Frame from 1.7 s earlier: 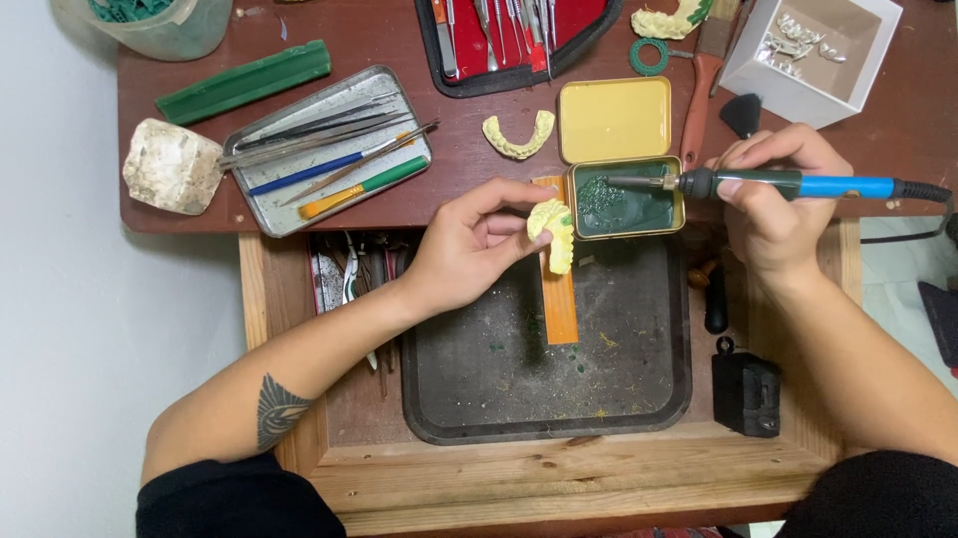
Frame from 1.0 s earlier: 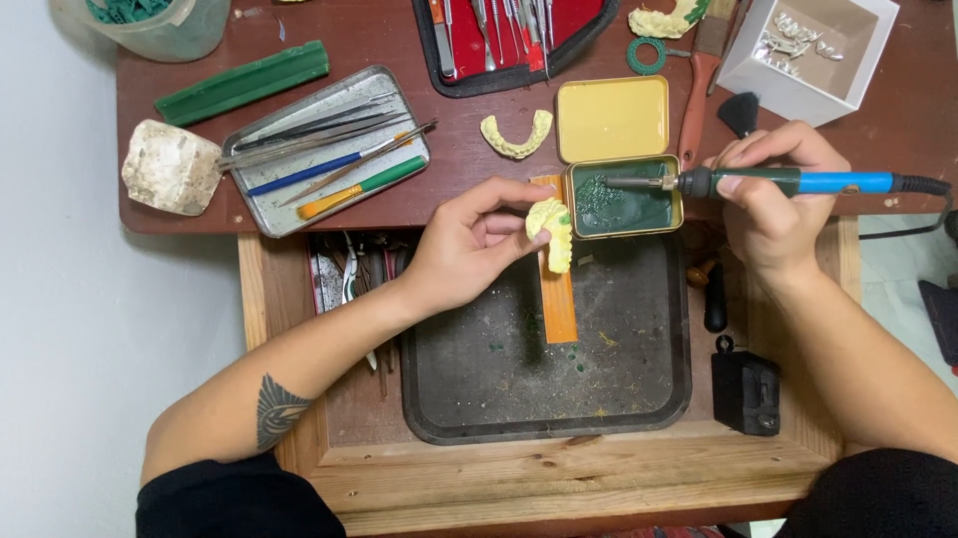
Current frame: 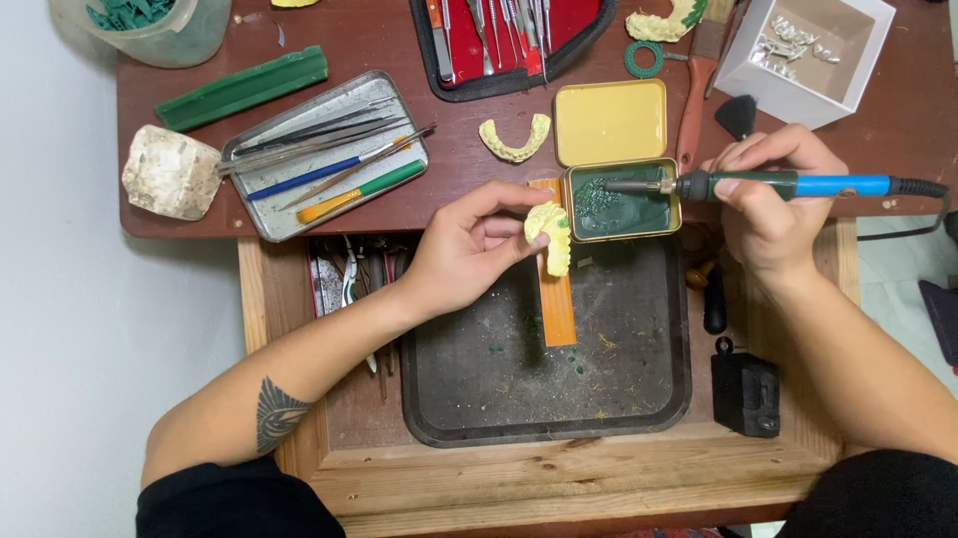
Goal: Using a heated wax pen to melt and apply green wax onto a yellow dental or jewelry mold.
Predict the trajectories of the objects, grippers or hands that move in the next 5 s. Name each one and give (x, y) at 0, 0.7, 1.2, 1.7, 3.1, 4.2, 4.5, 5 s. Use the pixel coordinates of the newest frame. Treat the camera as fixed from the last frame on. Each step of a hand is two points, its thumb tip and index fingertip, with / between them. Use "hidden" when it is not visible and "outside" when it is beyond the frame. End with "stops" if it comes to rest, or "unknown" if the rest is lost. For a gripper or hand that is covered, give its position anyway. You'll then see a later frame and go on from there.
blue and green heated wax pen: (760, 185) (762, 185) (761, 184) (757, 203) (736, 216) stops
right hand: (723, 181)/(740, 169) (723, 181)/(744, 170) (727, 179)/(742, 170) (731, 212)/(737, 181) (699, 232)/(709, 201) (702, 229)/(713, 198) (701, 228)/(710, 200) (699, 236)/(707, 205)

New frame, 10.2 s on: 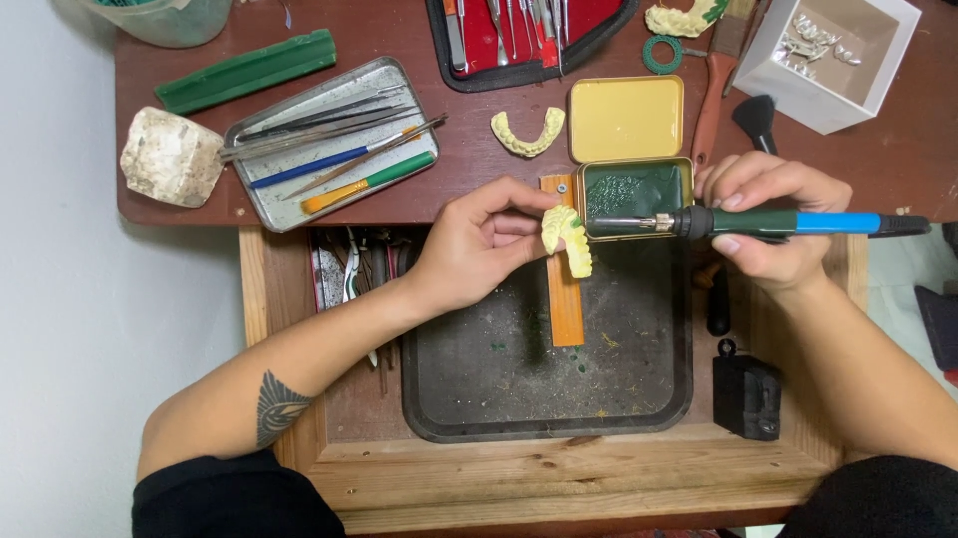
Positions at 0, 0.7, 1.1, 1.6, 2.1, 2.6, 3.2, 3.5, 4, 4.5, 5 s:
yellow dental mold with a green wax spot: (572, 233) (563, 252) (554, 243) (545, 246) (538, 247) (537, 244) (538, 265) (545, 268) (535, 250) (523, 193) (516, 203)
blue and green heated wax pen: (754, 223) (787, 184) (786, 188) stops
left hand: (556, 244)/(558, 205) (552, 269)/(563, 218) (547, 255)/(564, 219) (536, 256)/(560, 223) (532, 259)/(547, 222) (538, 252)/(524, 226) (528, 258)/(520, 261) (535, 263)/(523, 270) (537, 254)/(506, 229) (495, 191)/(493, 205) (506, 227)/(505, 193)
right hand: (716, 239)/(731, 209) (788, 198)/(791, 168) (781, 201)/(782, 176) (776, 204)/(779, 176) stops

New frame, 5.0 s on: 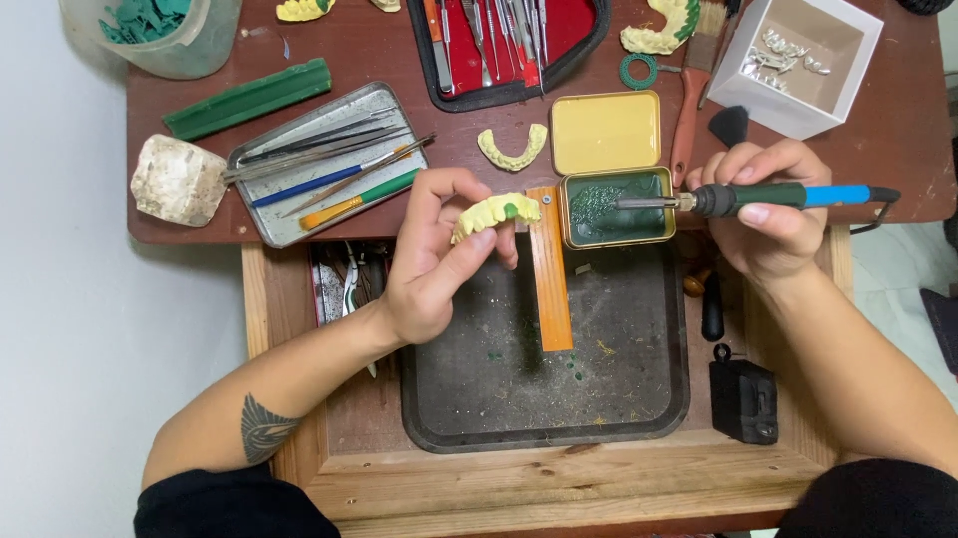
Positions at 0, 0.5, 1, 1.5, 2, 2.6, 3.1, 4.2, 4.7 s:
yellow dental mold with a green wax spot: (494, 212) (518, 227) (521, 236) (521, 251) (519, 250) (517, 249) (517, 254) (522, 258) (530, 220)
left hand: (486, 235)/(484, 203) (500, 278)/(491, 258) (518, 286)/(494, 273) (535, 296)/(500, 285) (542, 304)/(493, 287) (542, 304)/(500, 283) (535, 295)/(479, 207) (520, 297)/(527, 194) (528, 247)/(526, 183)
right hand: (745, 211)/(744, 183) (745, 212)/(744, 184) (743, 211)/(744, 182) (745, 210)/(743, 182) (744, 210)/(743, 184) (745, 211)/(743, 183) (746, 211)/(742, 183) (736, 212)/(740, 186) (707, 201)/(727, 184)

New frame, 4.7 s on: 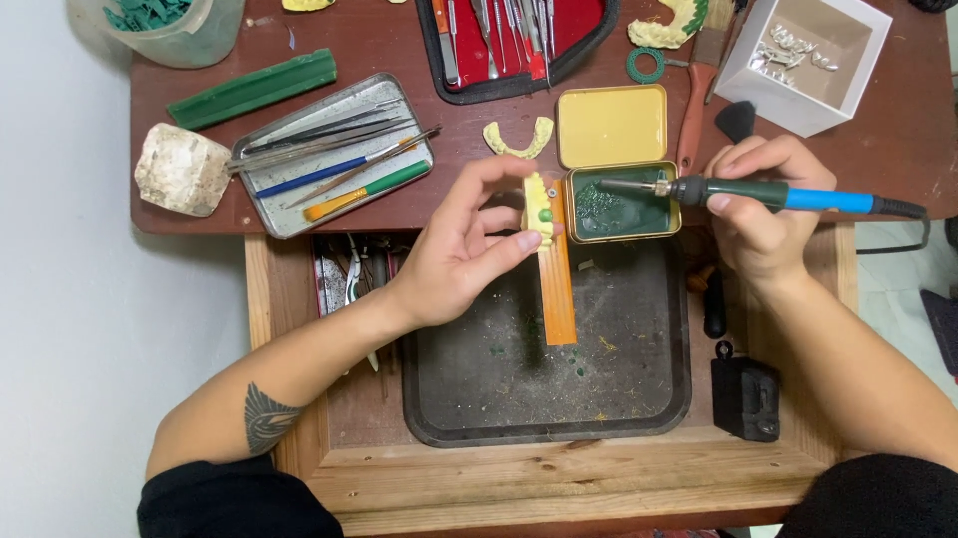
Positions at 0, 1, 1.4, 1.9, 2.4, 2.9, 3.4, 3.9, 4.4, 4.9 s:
yellow dental mold with a green wax spot: (537, 212) (551, 227) (554, 229) stops
blue and green heated wax pen: (753, 194) (749, 191) (750, 189) (745, 203) (730, 211) stops
left hand: (535, 239)/(533, 174) (551, 268)/(559, 187) (552, 271)/(562, 190) stops
right hand: (713, 195)/(733, 179) (712, 186)/(728, 175) (712, 185)/(730, 173) (735, 216)/(733, 186) (717, 231)/(716, 196) stops

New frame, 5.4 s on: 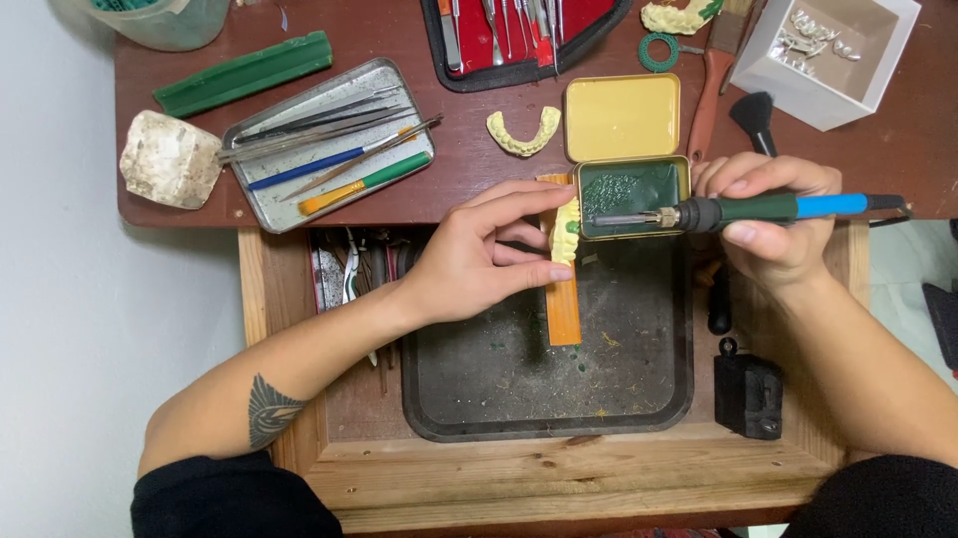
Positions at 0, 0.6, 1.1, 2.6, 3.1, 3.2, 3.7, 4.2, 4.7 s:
blue and green heated wax pen: (744, 211) (787, 188) (767, 186) (781, 183) (745, 216) stops
right hand: (730, 230)/(732, 195) (761, 188)/(774, 172) (729, 182)/(746, 170) (754, 180)/(767, 165) (734, 237)/(734, 198) stops

